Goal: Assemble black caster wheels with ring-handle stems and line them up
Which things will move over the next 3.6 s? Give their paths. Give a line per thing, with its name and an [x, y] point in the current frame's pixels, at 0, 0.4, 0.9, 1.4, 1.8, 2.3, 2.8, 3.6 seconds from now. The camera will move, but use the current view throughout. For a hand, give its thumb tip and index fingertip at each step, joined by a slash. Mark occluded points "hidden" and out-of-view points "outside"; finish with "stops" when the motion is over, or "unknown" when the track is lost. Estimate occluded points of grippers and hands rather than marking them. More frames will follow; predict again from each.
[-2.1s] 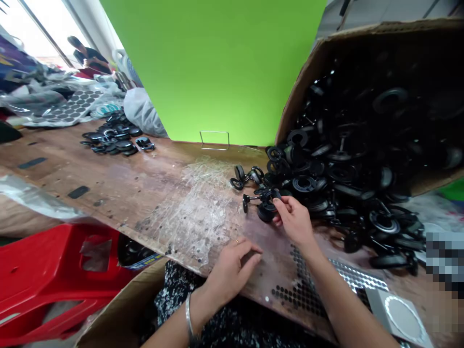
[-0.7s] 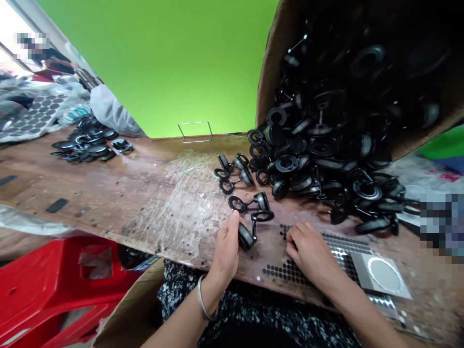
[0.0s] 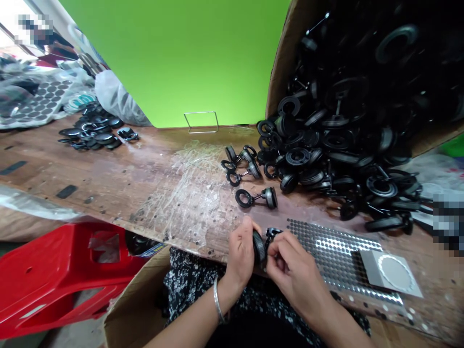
black caster wheel with ring stem: [262, 245] [260, 239] [258, 237] [255, 236] [251, 238] [249, 239] [261, 235] [244, 242]
left hand: [247, 217]/[261, 240] [243, 212]/[254, 238] [241, 210]/[251, 234] [240, 211]/[250, 235] [239, 212]/[250, 234] [239, 212]/[248, 234] [256, 232]/[262, 218] [230, 216]/[241, 228]
right hand: [273, 253]/[271, 260] [275, 283]/[261, 259] [292, 224]/[290, 228] [287, 227]/[284, 230] [265, 226]/[262, 229] [261, 227]/[257, 228] [278, 234]/[269, 234] [291, 220]/[288, 222]

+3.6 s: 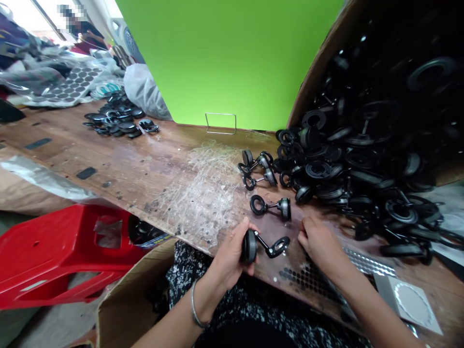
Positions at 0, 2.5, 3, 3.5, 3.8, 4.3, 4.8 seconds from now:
black caster wheel with ring stem: [261, 246] [248, 236] [250, 235] [254, 238] [266, 248] [266, 247] [277, 253]
left hand: [249, 218]/[257, 232] [237, 213]/[245, 224] [238, 214]/[246, 223] [242, 214]/[250, 225] [251, 219]/[262, 233] [251, 219]/[261, 233] [266, 230]/[274, 243]

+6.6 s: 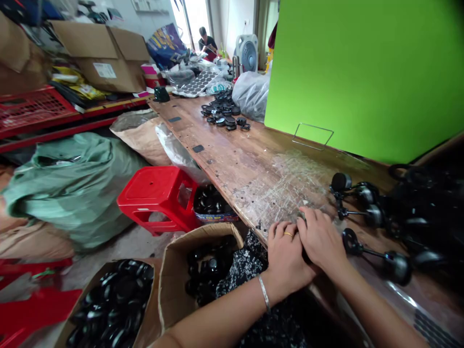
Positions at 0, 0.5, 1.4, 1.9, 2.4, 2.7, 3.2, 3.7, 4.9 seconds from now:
black caster wheel with ring stem: [305, 253] [214, 229] hidden hidden hidden hidden hidden hidden hidden
black caster wheel with ring stem: [377, 255] [377, 255] [318, 251] [320, 243] [331, 271] [330, 281] [337, 279] [337, 274] [335, 281]
left hand: [322, 259]/[309, 227] [228, 236]/[217, 229] [355, 278]/[343, 265] [349, 259]/[344, 243] [338, 232]/[352, 272] [362, 244]/[368, 286] [357, 238]/[362, 279] [352, 237]/[358, 274] [348, 244]/[358, 277]
right hand: [300, 218]/[299, 210] [361, 256]/[370, 235] [404, 319]/[379, 302] [388, 331]/[378, 328] [414, 319]/[415, 326] [376, 297]/[376, 303] [409, 339]/[391, 311] [391, 332]/[382, 329] [409, 321]/[388, 294]

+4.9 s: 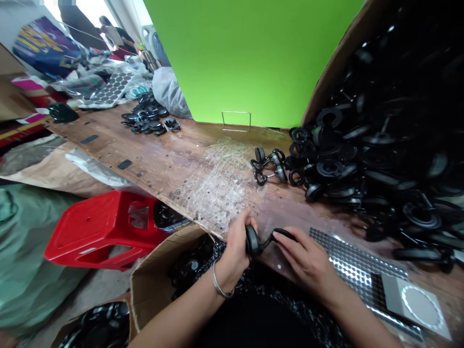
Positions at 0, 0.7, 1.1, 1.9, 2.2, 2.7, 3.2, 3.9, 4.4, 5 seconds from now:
black caster wheel with ring stem: [262, 240] [262, 232] [258, 228] [268, 251] [262, 249] [269, 238] [263, 234] [270, 243] [262, 235] [237, 215]
left hand: [251, 210]/[257, 232] [246, 206]/[253, 220] [241, 208]/[257, 220] [265, 218]/[271, 236] [260, 219]/[267, 234] [262, 219]/[266, 227] [251, 208]/[260, 224] [256, 213]/[267, 235] [252, 210]/[259, 224] [245, 226]/[237, 204]
right hand: [286, 247]/[273, 235] [296, 259]/[294, 259] [295, 261]/[289, 264] [279, 237]/[279, 244] [277, 245]/[268, 240] [307, 244]/[301, 241] [295, 261]/[292, 265] [288, 241]/[283, 243] [280, 257]/[273, 237] [228, 193]/[239, 200]

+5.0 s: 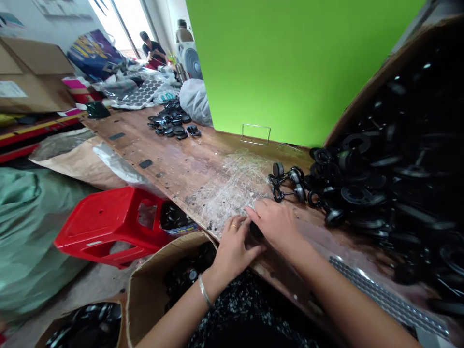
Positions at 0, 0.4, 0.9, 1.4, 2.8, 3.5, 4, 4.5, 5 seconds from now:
black caster wheel with ring stem: [256, 230] [250, 233] [252, 228] [180, 282] hidden hidden hidden hidden hidden
black caster wheel with ring stem: [290, 194] [290, 194] [290, 194] [288, 197] [288, 252] [287, 262] [298, 273] [297, 271] [302, 280]
left hand: [262, 242]/[256, 219] [257, 240]/[253, 219] [256, 239]/[253, 216] [177, 273]/[168, 276] [271, 222]/[276, 243] [275, 229]/[279, 253] [285, 235]/[288, 259] [284, 235]/[289, 258] [288, 238]/[291, 262]
right hand: [250, 206]/[258, 214] [251, 207]/[253, 212] [253, 207]/[253, 201] [291, 202]/[287, 195] [318, 288]/[314, 294] [296, 277]/[288, 274] [300, 283]/[304, 287] [306, 282]/[303, 287] [305, 282]/[300, 284]

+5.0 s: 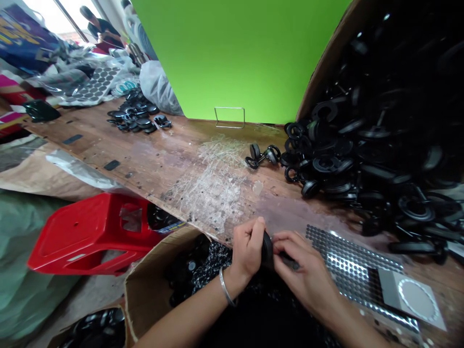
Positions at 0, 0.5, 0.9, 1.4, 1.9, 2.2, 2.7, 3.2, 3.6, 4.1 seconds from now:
black caster wheel with ring stem: [275, 253] [277, 244] [281, 244] [278, 248] [270, 239] [285, 245] [266, 226] [270, 230] [278, 242] [276, 246]
left hand: [261, 217]/[266, 239] [263, 215]/[268, 237] [266, 216]/[271, 237] [267, 217]/[272, 241] [256, 211]/[264, 226] [296, 255]/[296, 246] [252, 206]/[264, 218] [256, 208]/[268, 222] [272, 215]/[281, 233] [274, 219]/[281, 237]
right hand: [279, 255]/[273, 257] [317, 250]/[314, 249] [312, 247]/[310, 250] [296, 243]/[294, 247] [294, 250]/[282, 238] [304, 236]/[300, 240] [321, 232]/[318, 237] [311, 236]/[308, 239] [288, 229]/[287, 234] [290, 257]/[277, 239]

